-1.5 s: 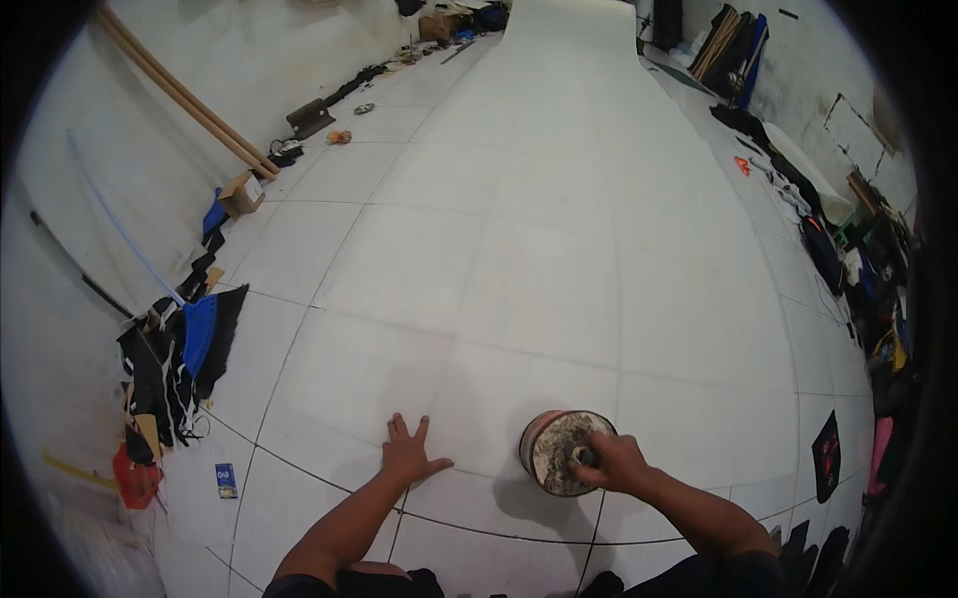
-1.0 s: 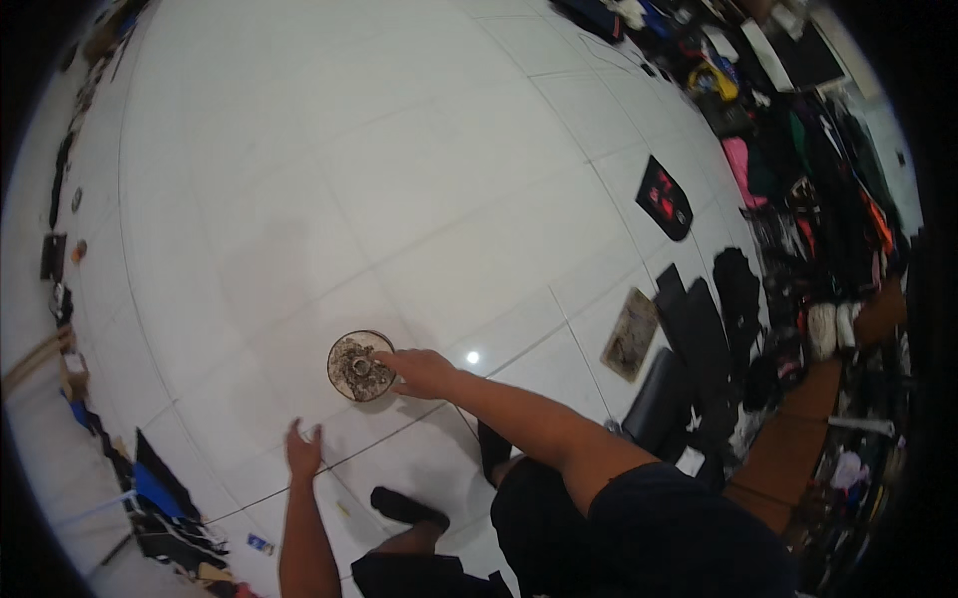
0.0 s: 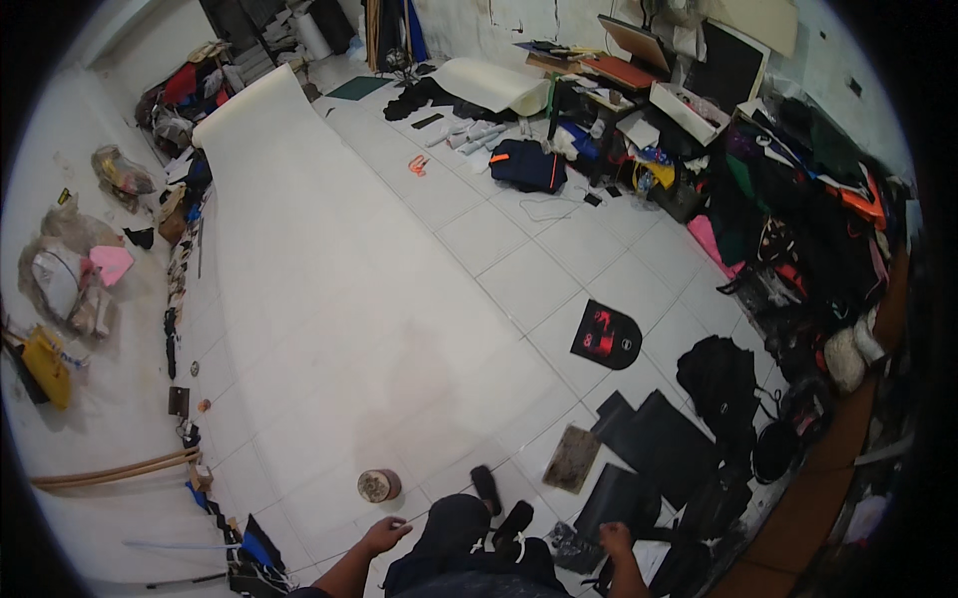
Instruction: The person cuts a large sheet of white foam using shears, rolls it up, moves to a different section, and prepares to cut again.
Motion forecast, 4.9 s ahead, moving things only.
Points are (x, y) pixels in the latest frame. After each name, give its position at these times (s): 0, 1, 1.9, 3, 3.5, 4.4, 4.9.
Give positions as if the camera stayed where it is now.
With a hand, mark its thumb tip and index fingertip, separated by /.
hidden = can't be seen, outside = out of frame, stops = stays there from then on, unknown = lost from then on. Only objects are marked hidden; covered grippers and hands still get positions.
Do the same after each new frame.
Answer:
left hand: (411, 527)/(403, 524) (456, 303)/(451, 320) (372, 174)/(373, 181) (336, 121)/(335, 128) (320, 108)/(321, 114) (349, 68)/(352, 70) (327, 131)/(321, 135)
right hand: (600, 526)/(604, 529) (647, 219)/(650, 224) (492, 138)/(498, 141) (409, 78)/(414, 80) (345, 77)/(347, 79) (337, 62)/(342, 62) (304, 101)/(302, 99)

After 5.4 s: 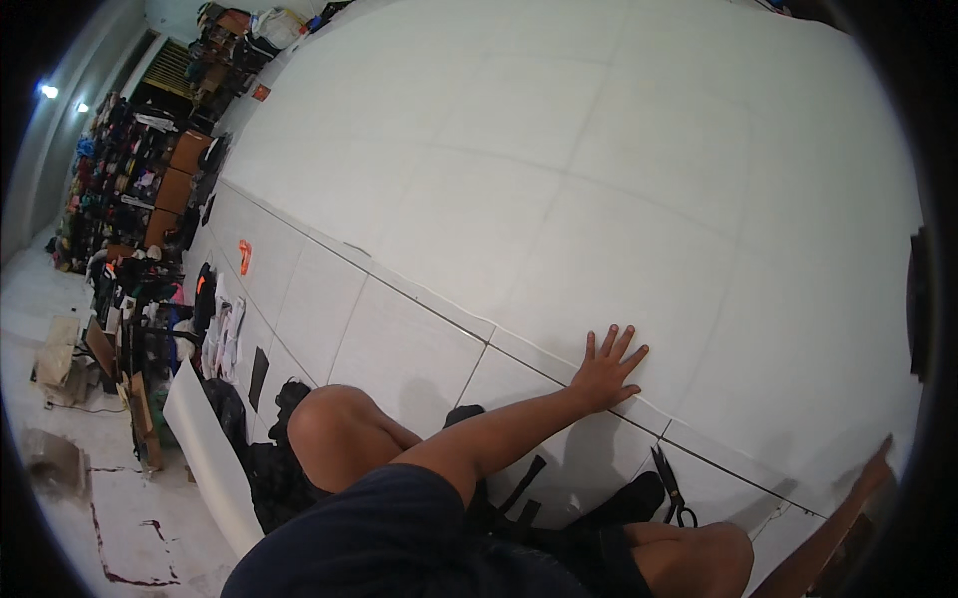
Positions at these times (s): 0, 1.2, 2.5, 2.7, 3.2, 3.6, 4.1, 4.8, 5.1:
large black shears: (672, 490) (672, 490) (673, 492) (678, 499) (676, 494) (679, 496) (671, 500) (676, 453) (681, 448)
large white foam sheet: (561, 217) (561, 217) (561, 217) (561, 217) (561, 217) (561, 217) (561, 217) (731, 288) (733, 284)
left hand: (642, 390)/(650, 346) (632, 394)/(639, 345) (637, 401)/(658, 392) (648, 410)/(668, 397) (656, 415)/(671, 401) stops
right hand: (869, 454)/(890, 442) (765, 403)/(793, 395) (670, 534)/(687, 520) (672, 538)/(692, 521) (667, 535)/(680, 519) (643, 566)/(646, 551) outside outside outside

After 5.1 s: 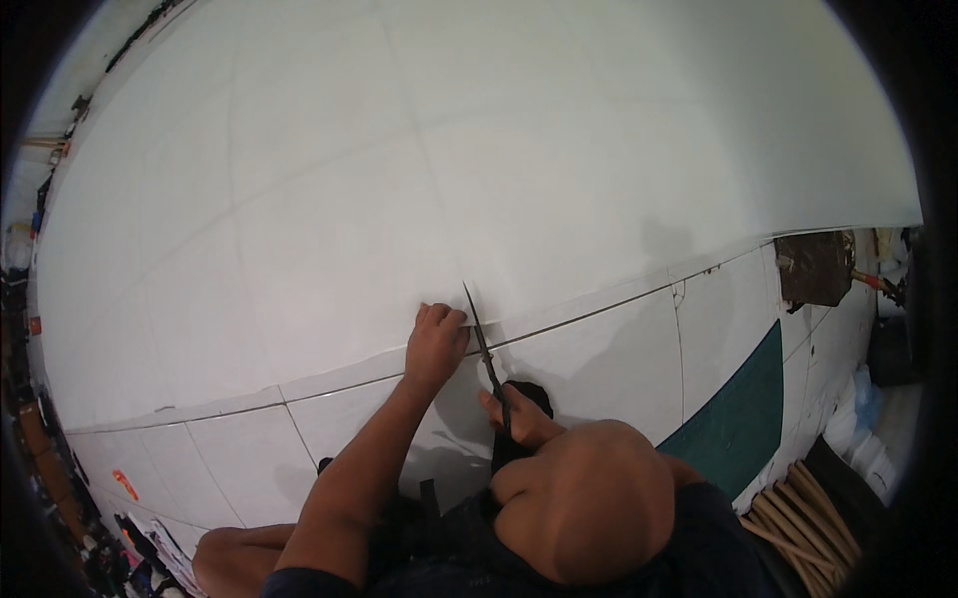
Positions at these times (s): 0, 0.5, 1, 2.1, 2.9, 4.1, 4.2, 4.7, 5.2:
large black shears: (486, 356) (485, 347) (478, 318) (450, 234) (427, 157) (399, 85) (401, 85) (397, 64) (386, 52)
large white foam sheet: (442, 172) (442, 155) (428, 143) (417, 129) (412, 141) (408, 158) (407, 160) (414, 165) (398, 96)
left hand: (461, 330)/(462, 318) (462, 331)/(461, 321) (459, 335)/(456, 323) (466, 363)/(471, 315) (469, 362)/(479, 319) (472, 370)/(483, 329) (472, 369)/(483, 329) (472, 366)/(483, 326) (464, 315)/(458, 272)
right hand: (558, 546)/(553, 530) (499, 475)/(510, 472) (469, 352)/(481, 368) (439, 256)/(460, 285) (414, 169)/(436, 202) (387, 93)/(404, 129) (387, 95)/(405, 127) (382, 70)/(401, 96) (377, 59)/(393, 80)

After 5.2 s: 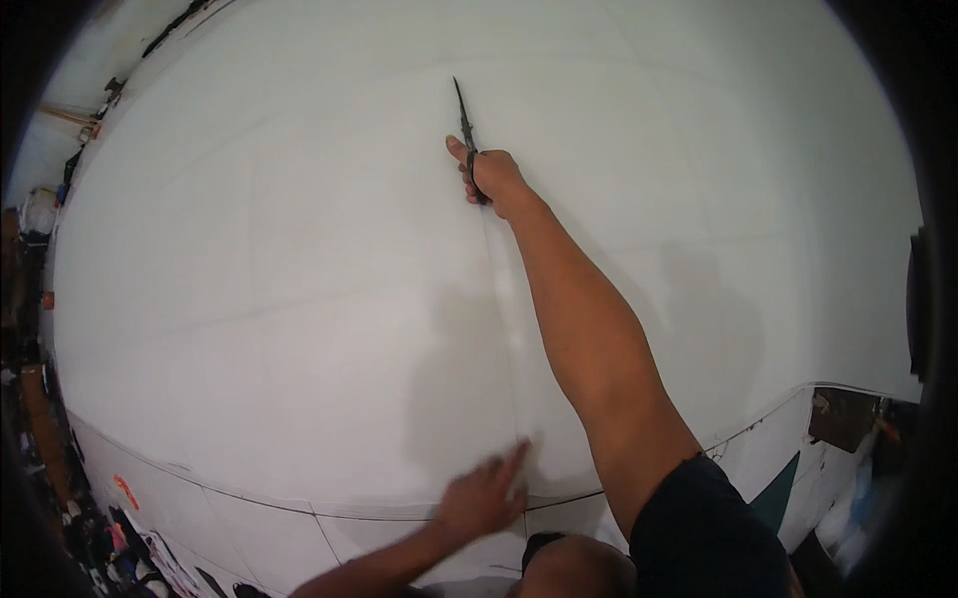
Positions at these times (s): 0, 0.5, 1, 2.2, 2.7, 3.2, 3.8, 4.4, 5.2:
large black shears: (467, 135) (476, 134) (471, 124) (437, 33) (432, 15) (429, 18) (432, 12) outside outside
left hand: (514, 481)/(516, 435) (455, 221)/(415, 188) (456, 246)/(416, 214) (451, 261)/(410, 234) (447, 257)/(406, 228) (393, 32)/(369, 23) (399, 48)/(372, 37) unknown
right hand: (452, 138)/(469, 169) (459, 147)/(474, 180) (458, 142)/(472, 174) (425, 36)/(439, 68) (418, 20)/(432, 46) (415, 25)/(431, 47) (418, 14)/(428, 44) outside/(422, 17) outside

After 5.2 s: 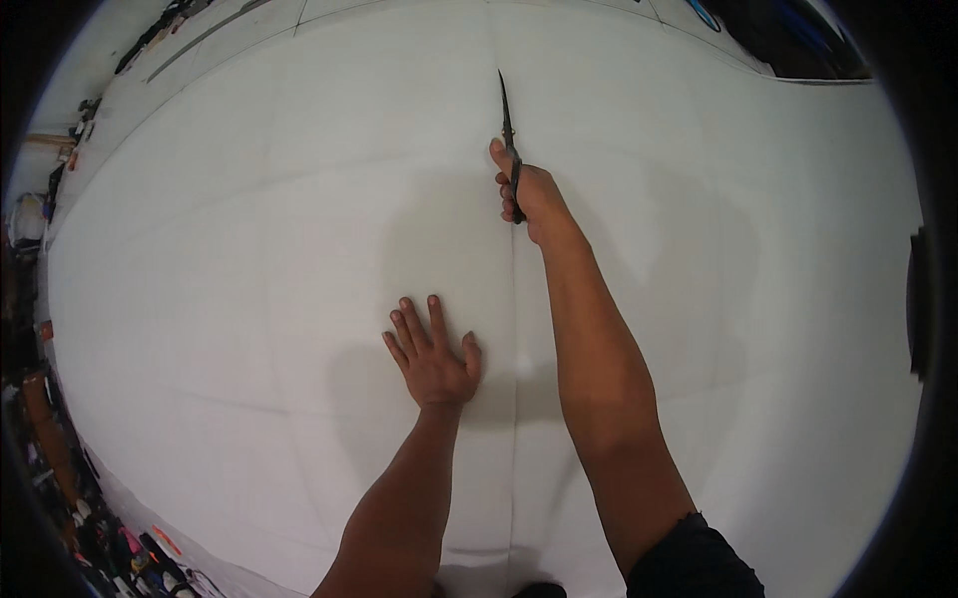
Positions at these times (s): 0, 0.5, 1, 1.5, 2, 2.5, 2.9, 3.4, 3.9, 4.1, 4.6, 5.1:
large black shears: (509, 141) (504, 100) (503, 48) (493, 64) (533, 57) (645, 473) (627, 443) (644, 547) (595, 577) (577, 587) outside outside
large white foam sheet: (494, 299) (494, 299) (494, 299) (494, 299) (494, 299) (494, 299) (494, 299) (494, 299) (494, 299) (494, 299) (556, 527) (754, 537)
left hand: (458, 341)/(420, 302) (471, 321)/(437, 285) (478, 340)/(437, 300) (470, 369)/(437, 335) (477, 382)/(444, 349) (509, 334)/(477, 300) (453, 316)/(421, 285) outside outside outside outside outside
right hand: (486, 146)/(496, 186) (486, 98)/(497, 134) (487, 53)/(500, 87) (483, 62)/(494, 92) (517, 82)/(517, 106) (617, 486)/(649, 477) (603, 459)/(641, 454) (618, 559)/(631, 554) outside outside (557, 580)/(558, 570) outside/(740, 597)

